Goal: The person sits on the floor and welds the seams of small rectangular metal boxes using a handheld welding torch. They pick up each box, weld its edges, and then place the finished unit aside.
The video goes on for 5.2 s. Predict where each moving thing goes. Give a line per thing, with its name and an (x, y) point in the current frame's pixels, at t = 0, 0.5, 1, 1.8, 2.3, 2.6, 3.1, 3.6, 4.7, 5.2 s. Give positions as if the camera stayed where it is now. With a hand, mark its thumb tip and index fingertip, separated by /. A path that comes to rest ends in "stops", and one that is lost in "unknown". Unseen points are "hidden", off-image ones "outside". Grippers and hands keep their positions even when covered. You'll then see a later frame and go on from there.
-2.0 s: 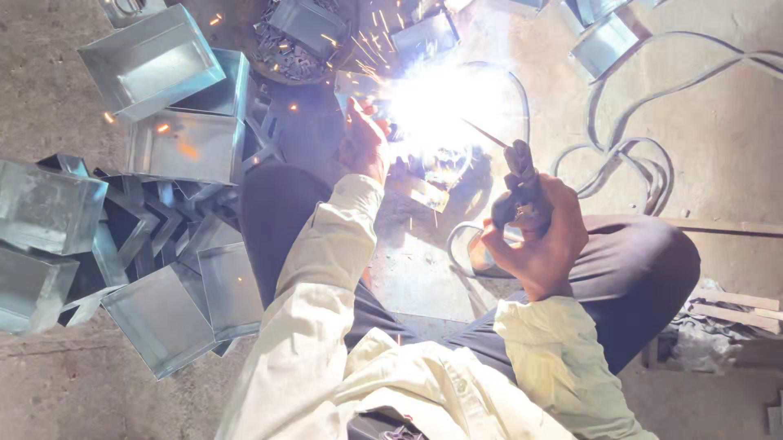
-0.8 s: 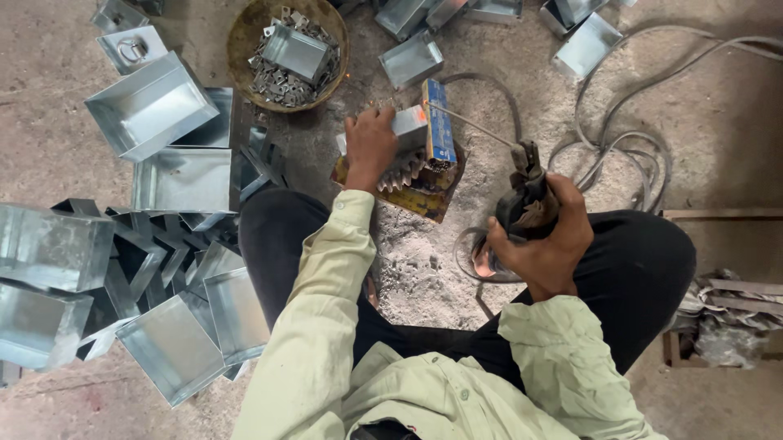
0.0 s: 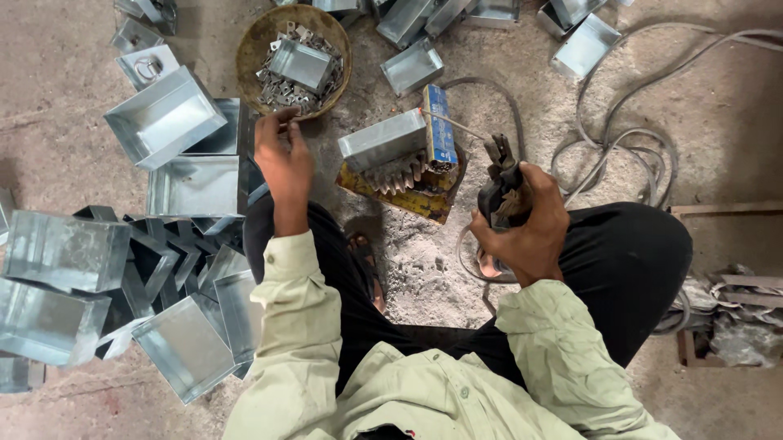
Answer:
welding electrode holder with rod: (504, 189) (499, 191) (498, 190) (497, 185) (519, 191) (520, 188) (508, 188) (479, 195) stops
rectangular sheet-metal box: (383, 141) (383, 141) (383, 141) (383, 141) (388, 142) (398, 141) (357, 117) stops
left hand: (291, 123)/(292, 108) (293, 126)/(294, 113) (296, 124)/(298, 113) (300, 119)/(302, 112) (375, 118)/(351, 92) (391, 159)/(386, 136) (359, 119)/(361, 121) (354, 121)/(362, 120) (358, 124)/(364, 126) (358, 126)/(366, 128)
right hand: (478, 211)/(523, 165) (474, 213)/(518, 168) (473, 212)/(515, 167) (471, 213)/(510, 167) (488, 210)/(541, 171) (488, 207)/(541, 169) (480, 211)/(529, 170) (458, 215)/(495, 171) (459, 220)/(496, 176) (456, 223)/(492, 175)

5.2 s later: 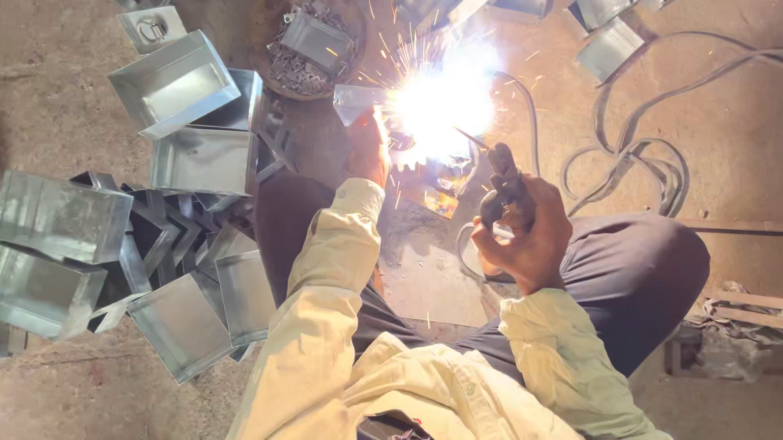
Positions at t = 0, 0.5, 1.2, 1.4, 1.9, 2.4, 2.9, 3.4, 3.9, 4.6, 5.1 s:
welding electrode holder with rod: (507, 196) (534, 187) (550, 188) (548, 193) (543, 192) (552, 179) (561, 178) (528, 186) (516, 198) stops
rectangular sheet-metal box: (377, 105) (378, 105) (130, 71) (77, 187) outside stops
rectangular sheet-metal box: (64, 218) (64, 218) (64, 218) (64, 218) (55, 201) (205, 83) (404, 125) (394, 133) stops
left hand: (373, 111)/(380, 114) (382, 107)/(379, 104) (158, 129)/(164, 94) outside (128, 212)/(110, 219) (212, 137)/(203, 117) (379, 101)/(373, 110) (360, 111)/(355, 109) (368, 99)/(355, 88) (341, 79)/(334, 63) (345, 78)/(337, 64)
right hand: (477, 221)/(523, 176) (496, 208)/(551, 173) (510, 207)/(569, 179) (509, 212)/(565, 182) (505, 211)/(562, 180) (514, 198)/(575, 166) (521, 193)/(584, 167) (495, 205)/(550, 168) (486, 217)/(537, 178) (485, 219)/(534, 184) (482, 219)/(531, 183)

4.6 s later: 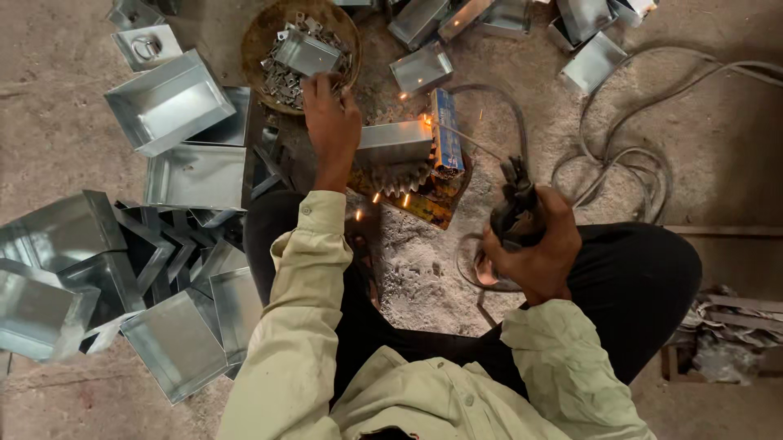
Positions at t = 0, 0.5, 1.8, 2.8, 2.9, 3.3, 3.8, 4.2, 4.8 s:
rectangular sheet-metal box: (394, 143) (394, 143) (367, 118) (382, 121) (382, 122) (380, 116) (381, 124) stops
left hand: (344, 92)/(336, 76) (348, 90)/(339, 77) (370, 123)/(369, 123) (383, 123)/(382, 129) (383, 124)/(381, 130) (382, 129)/(381, 128) (381, 126)/(379, 133) (385, 129)/(381, 134) (381, 129)/(376, 129)

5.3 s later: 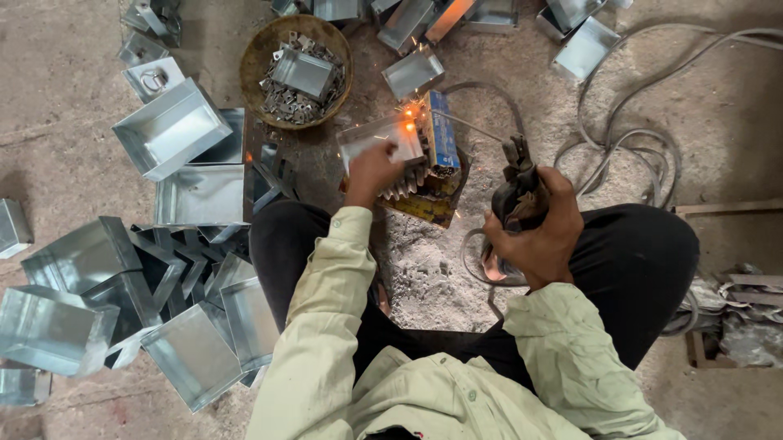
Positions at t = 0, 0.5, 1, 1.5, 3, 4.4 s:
welding electrode holder with rod: (520, 188) (520, 195) (503, 189) (498, 186) (510, 183) (493, 194)
rectangular sheet-metal box: (380, 142) (391, 148) (396, 141) (383, 146) (383, 146) (372, 127)
left hand: (398, 160)/(396, 145) (379, 146)/(392, 130) (373, 130)/(377, 114) (335, 135)/(336, 125) (328, 120)/(323, 101) (367, 131)/(371, 132)
right hand: (491, 212)/(541, 169) (492, 214)/(539, 173) (479, 210)/(521, 167) (474, 209)/(517, 165) (480, 211)/(529, 166) (470, 215)/(507, 172)

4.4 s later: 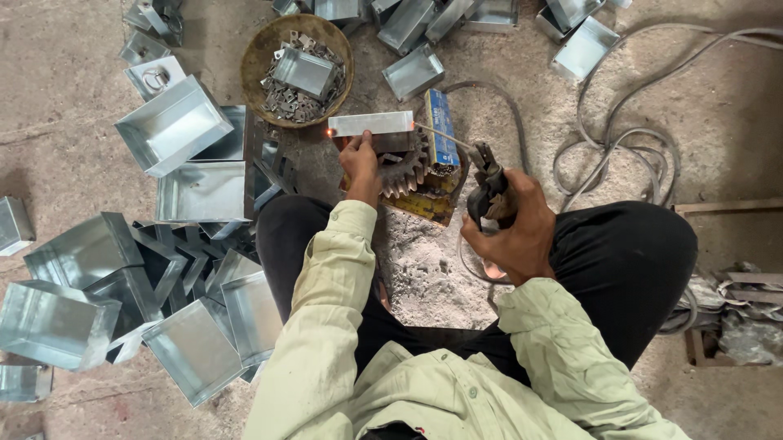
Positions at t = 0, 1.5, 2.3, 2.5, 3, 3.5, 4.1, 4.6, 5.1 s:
welding electrode holder with rod: (491, 192) (505, 182) (513, 182) (515, 190) (519, 186) (523, 189) (517, 191) (516, 190) (506, 179)
rectangular sheet-metal box: (372, 127) (368, 130) (2, 149) outside outside outside outside hidden hidden
rectangular sheet-metal box: (251, 317) (251, 317) (251, 317) (251, 317) (251, 317) (276, 337) (199, 317) (334, 138) (375, 145)
left hand: (366, 131)/(371, 132) (367, 131)/(370, 133) (80, 224)/(53, 177) (44, 323)/outside (265, 323)/(250, 333) (270, 308)/(245, 303) (186, 285)/(187, 289) (310, 123)/(307, 108) (403, 144)/(404, 138)
right hand: (469, 214)/(505, 170) (478, 211)/(521, 165) (486, 203)/(530, 163) (486, 214)/(529, 178) (494, 213)/(533, 181) (498, 215)/(537, 186) (489, 215)/(533, 183) (485, 211)/(536, 169) (476, 200)/(526, 160)

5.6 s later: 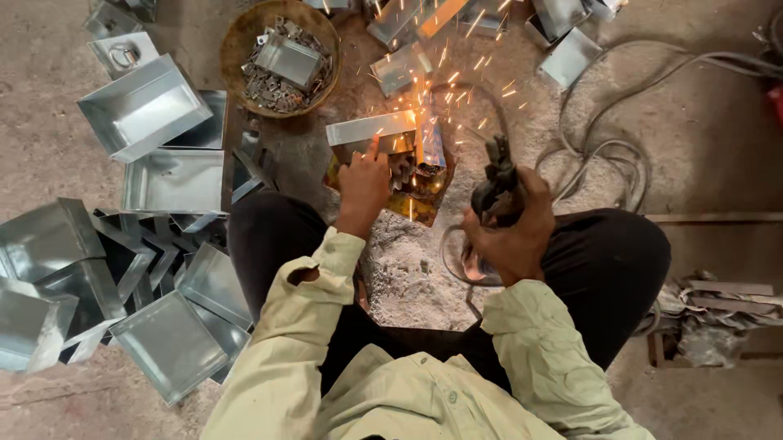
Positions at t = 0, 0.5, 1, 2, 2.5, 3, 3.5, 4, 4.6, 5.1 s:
welding electrode holder with rod: (498, 186) (511, 183) (507, 185) (509, 180) (506, 181) (509, 177) (512, 174) (523, 174) (533, 176) (495, 182)
rectangular sheet-metal box: (371, 133) (377, 131) (380, 124) (371, 124) (374, 125) (373, 124) (374, 123) (376, 122) (371, 111) (377, 133)
left hand: (381, 174)/(379, 168) (366, 140)/(369, 105) (363, 132)/(366, 110) (371, 159)/(368, 128) (372, 160)/(369, 127) (377, 161)/(375, 132) (378, 161)/(375, 131) (388, 131)/(374, 127) (361, 116)/(358, 111) (365, 123)/(366, 118)
right hand: (470, 211)/(520, 171) (480, 204)/(531, 162) (481, 205)/(527, 162) (479, 203)/(529, 161) (478, 202)/(523, 161) (481, 199)/(524, 159) (484, 199)/(524, 159) (489, 195)/(541, 156) (499, 195)/(554, 158) (468, 201)/(514, 159)

